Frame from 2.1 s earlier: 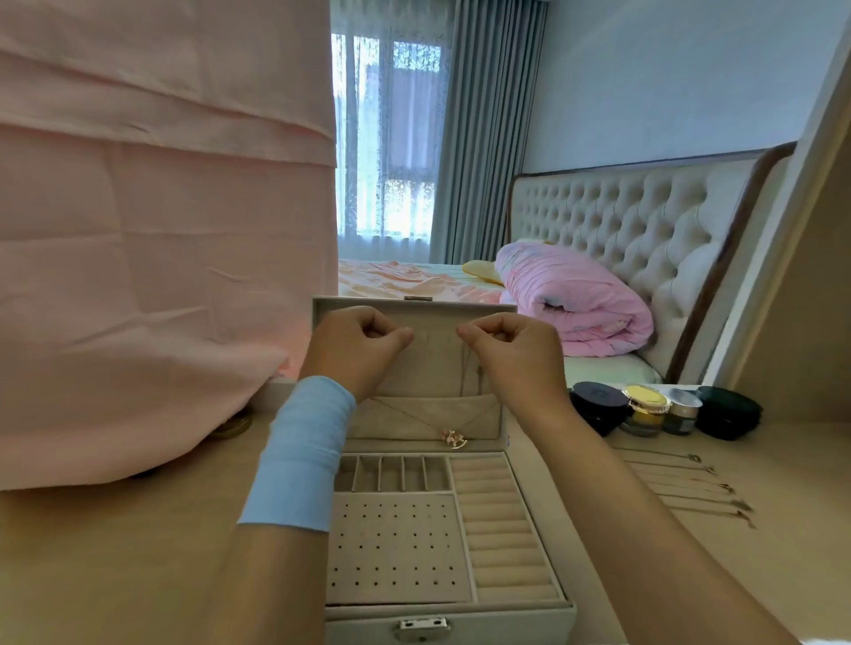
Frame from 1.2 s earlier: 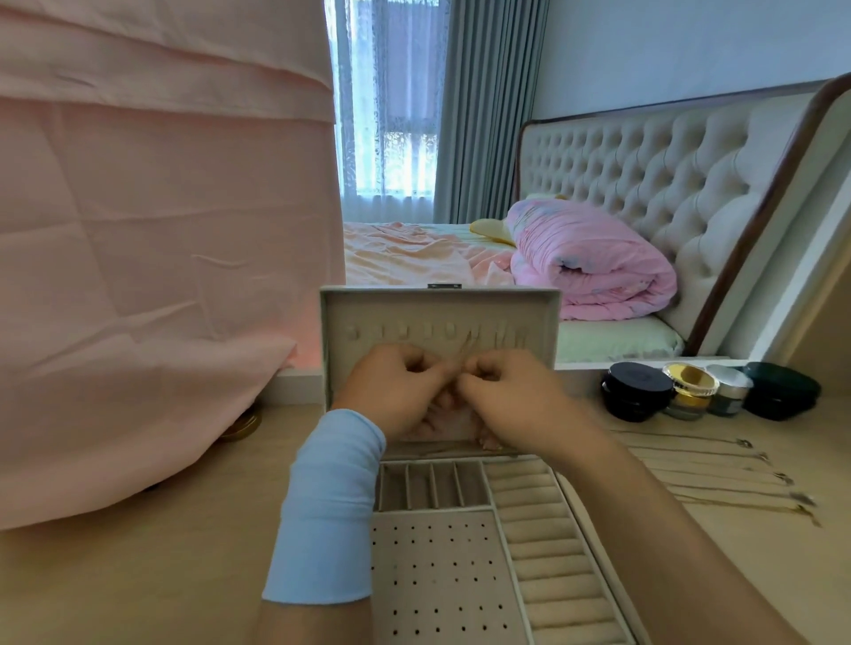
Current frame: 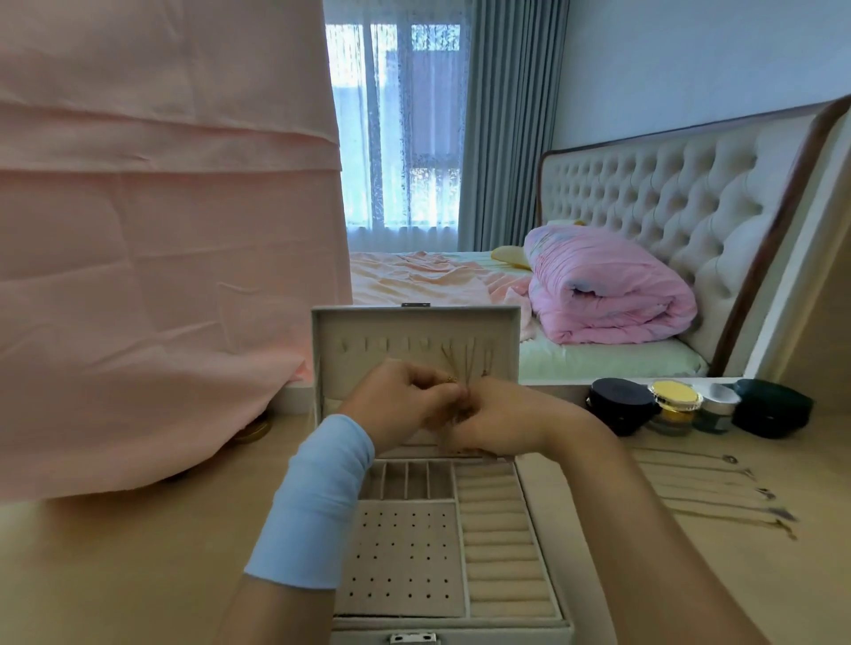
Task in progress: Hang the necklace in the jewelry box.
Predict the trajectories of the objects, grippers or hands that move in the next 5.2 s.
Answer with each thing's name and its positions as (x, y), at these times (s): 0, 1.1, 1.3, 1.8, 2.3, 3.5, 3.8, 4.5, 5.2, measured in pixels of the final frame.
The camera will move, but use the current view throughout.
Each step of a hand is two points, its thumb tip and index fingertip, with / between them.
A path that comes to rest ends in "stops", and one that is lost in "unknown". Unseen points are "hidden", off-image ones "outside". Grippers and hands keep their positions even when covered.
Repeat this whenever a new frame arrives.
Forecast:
gold chain necklace: (731, 519) (731, 519) (731, 519) (731, 519) (652, 505) (586, 520) (560, 507) (444, 414) (425, 397)
left hand: (461, 385)/(473, 392) (444, 418)/(442, 417) (446, 417)/(443, 409) (529, 426)/(531, 426) (617, 500)/(616, 498) (573, 405)/(581, 415) (530, 407)/(532, 426) (407, 354)/(385, 376) (400, 362)/(390, 387)
right hand: (443, 436)/(446, 452) (455, 391)/(443, 392) (459, 406)/(440, 404) (562, 429)/(555, 436) (637, 498)/(623, 497) (594, 394)/(591, 423) (568, 391)/(569, 422) (456, 344)/(456, 361) (443, 359)/(447, 381)

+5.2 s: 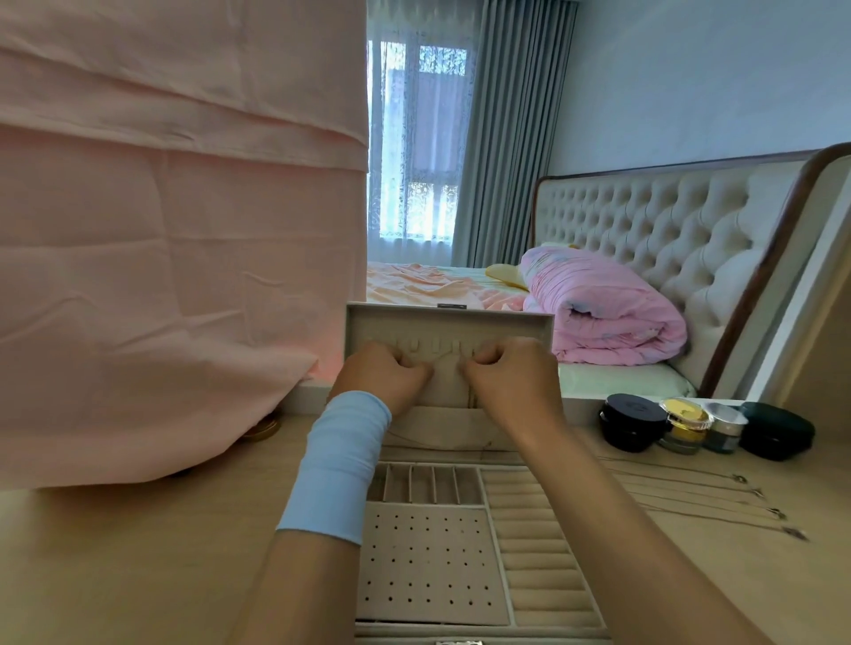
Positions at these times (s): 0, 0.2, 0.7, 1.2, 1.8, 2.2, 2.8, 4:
gold chain necklace: (449, 399) (464, 393) (526, 412) (552, 398) (568, 424) (546, 422) (500, 426) (546, 426)
left hand: (428, 362)/(418, 386) (435, 379)/(437, 400) (434, 403)/(453, 405) (500, 413)/(509, 415) (473, 366)/(476, 382) (440, 376)/(450, 388) (417, 349)/(424, 374) (402, 428)/(400, 440)
right hand: (470, 362)/(475, 383) (465, 379)/(458, 406) (448, 379)/(436, 389) (476, 370)/(471, 383) (481, 382)/(483, 397) (495, 359)/(485, 373) (487, 319)/(474, 320) (516, 335)/(495, 338)

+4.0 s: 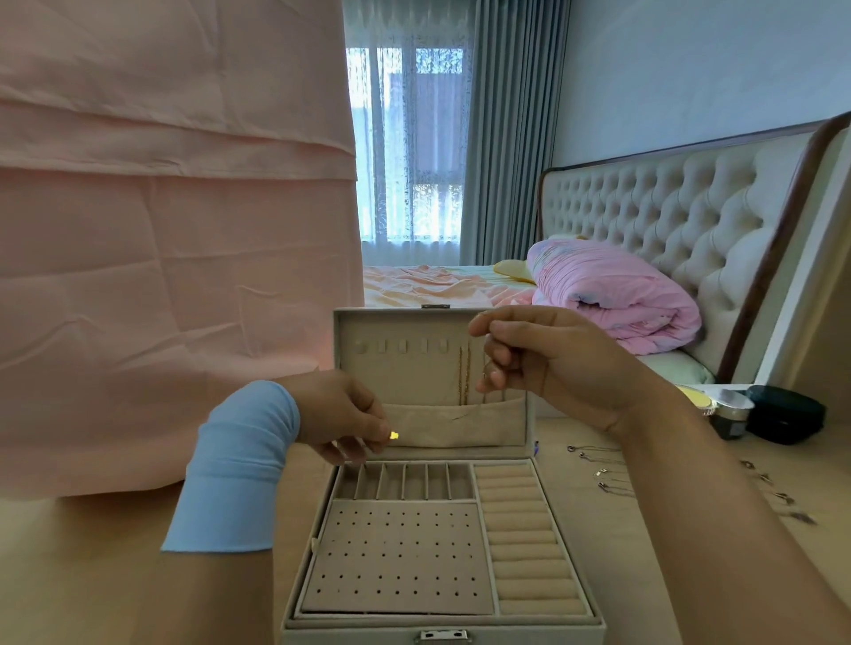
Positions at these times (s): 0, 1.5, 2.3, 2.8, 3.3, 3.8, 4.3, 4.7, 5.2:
gold chain necklace: (445, 418) (450, 407) (449, 417) (437, 410) (452, 384) (443, 386) (441, 375) stops
left hand: (389, 429)/(388, 441) (417, 338)/(417, 357) (424, 391)/(432, 397) (453, 374)/(460, 389) (429, 386)/(434, 394) (430, 420)/(430, 418) (446, 402)/(445, 403) (589, 453)/(593, 455) (597, 501)/(619, 487)
right hand: (489, 333)/(467, 337) (457, 338)/(456, 337) (442, 365)/(440, 381) (452, 411)/(460, 427) (452, 360)/(452, 379) (445, 372)/(439, 377) (465, 399)/(453, 398) (606, 461)/(602, 464) (632, 495)/(618, 491)

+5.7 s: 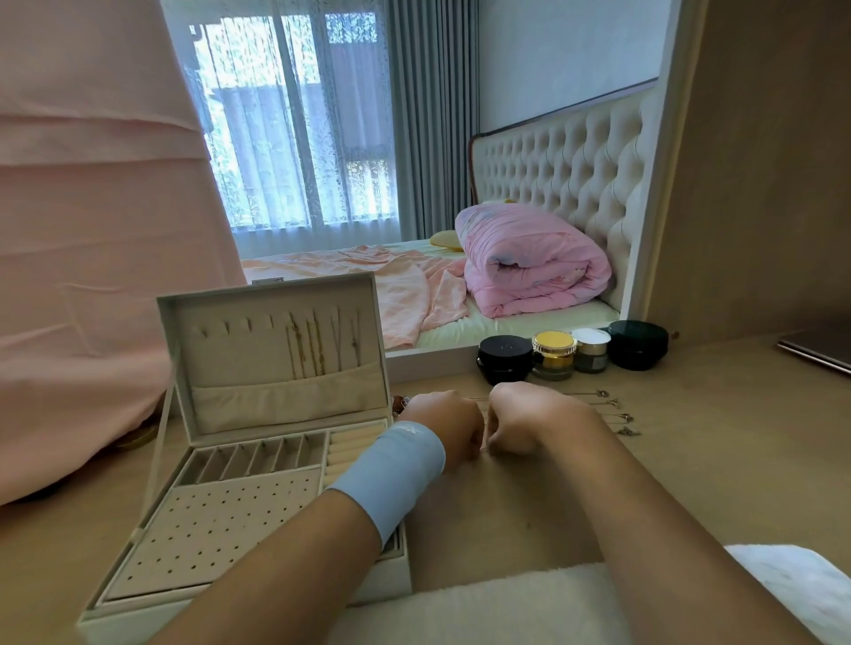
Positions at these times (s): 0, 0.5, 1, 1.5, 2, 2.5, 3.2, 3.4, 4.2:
silver necklace with pendant: (532, 440) (513, 434) (297, 468) (72, 434) outside outside (13, 413) outside (4, 379)
left hand: (472, 437)/(474, 440) (475, 391)/(475, 389) (411, 368)/(420, 379) (297, 332)/(292, 342) (206, 329)/(213, 344) (223, 335)/(218, 350) (231, 329)/(230, 358) (247, 346)/(238, 372) (262, 368)/(279, 362)
right hand: (491, 444)/(492, 436) (473, 365)/(470, 382) (409, 346)/(410, 359) (358, 326)/(343, 354) (269, 357)/(263, 391) (245, 337)/(232, 357) (266, 308)/(266, 318) (269, 341)/(281, 360) (253, 337)/(245, 345)

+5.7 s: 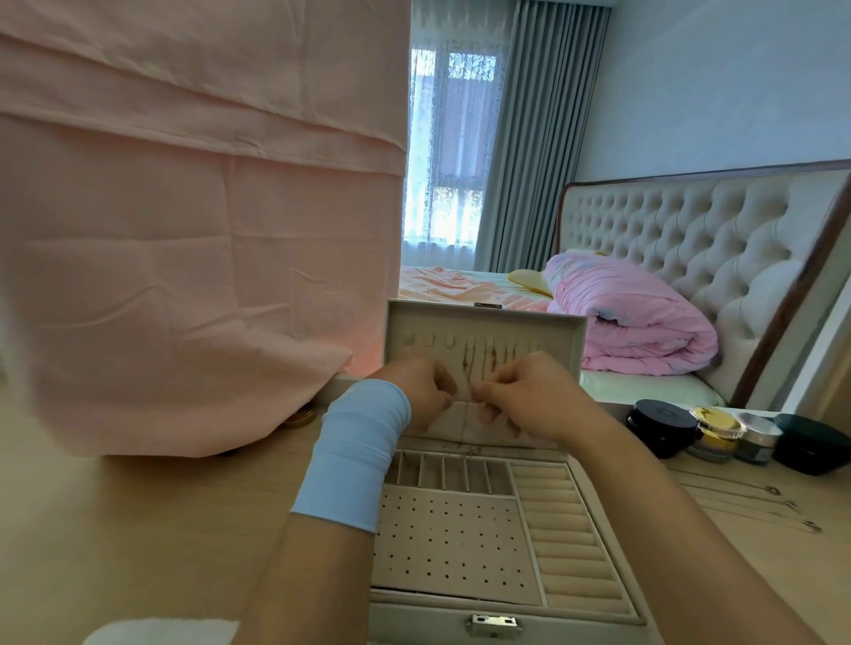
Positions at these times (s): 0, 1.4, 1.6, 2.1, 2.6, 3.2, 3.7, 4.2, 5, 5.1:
thin necklace with small shiny pendant: (758, 516) (758, 516) (758, 516) (758, 516) (758, 516) (758, 516) (758, 516) outside outside outside
left hand: (450, 393)/(458, 392) (470, 399)/(469, 413) (462, 383)/(464, 381) (444, 415)/(447, 411) (445, 408)/(452, 398) (636, 460)/(628, 450) (631, 498)/(632, 482) (639, 497)/(624, 496) (610, 431)/(614, 451) (598, 426)/(613, 445)
right hand: (475, 384)/(478, 409) (464, 425)/(470, 440) (476, 391)/(475, 407) (463, 392)/(457, 394) (464, 403)/(455, 402) (637, 462)/(621, 464) (665, 499)/(644, 498) (654, 503)/(649, 498) (626, 440)/(620, 447) (609, 429)/(606, 443)

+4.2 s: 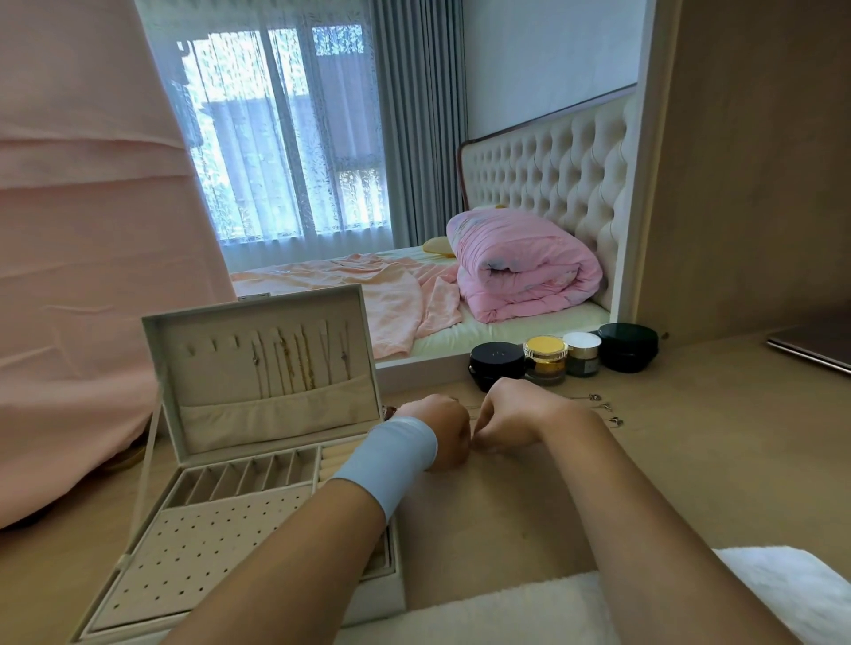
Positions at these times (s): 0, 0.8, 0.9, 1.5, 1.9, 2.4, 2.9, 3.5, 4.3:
thin necklace with small shiny pendant: (519, 434) (285, 489) (210, 500) outside outside outside outside outside outside
left hand: (464, 440)/(458, 442) (378, 393)/(388, 411) (361, 392)/(381, 406) (252, 361)/(256, 372) (182, 370)/(184, 381) (182, 352)/(168, 377) (191, 364)/(162, 397) (205, 392)/(227, 397) (244, 384)/(246, 397)
right hand: (472, 443)/(474, 439) (384, 399)/(387, 406) (362, 394)/(373, 406) (263, 366)/(265, 402) (206, 332)/(205, 357) (226, 321)/(234, 322) (243, 347)/(242, 360) (217, 370)/(209, 387) (216, 430)/(230, 440)

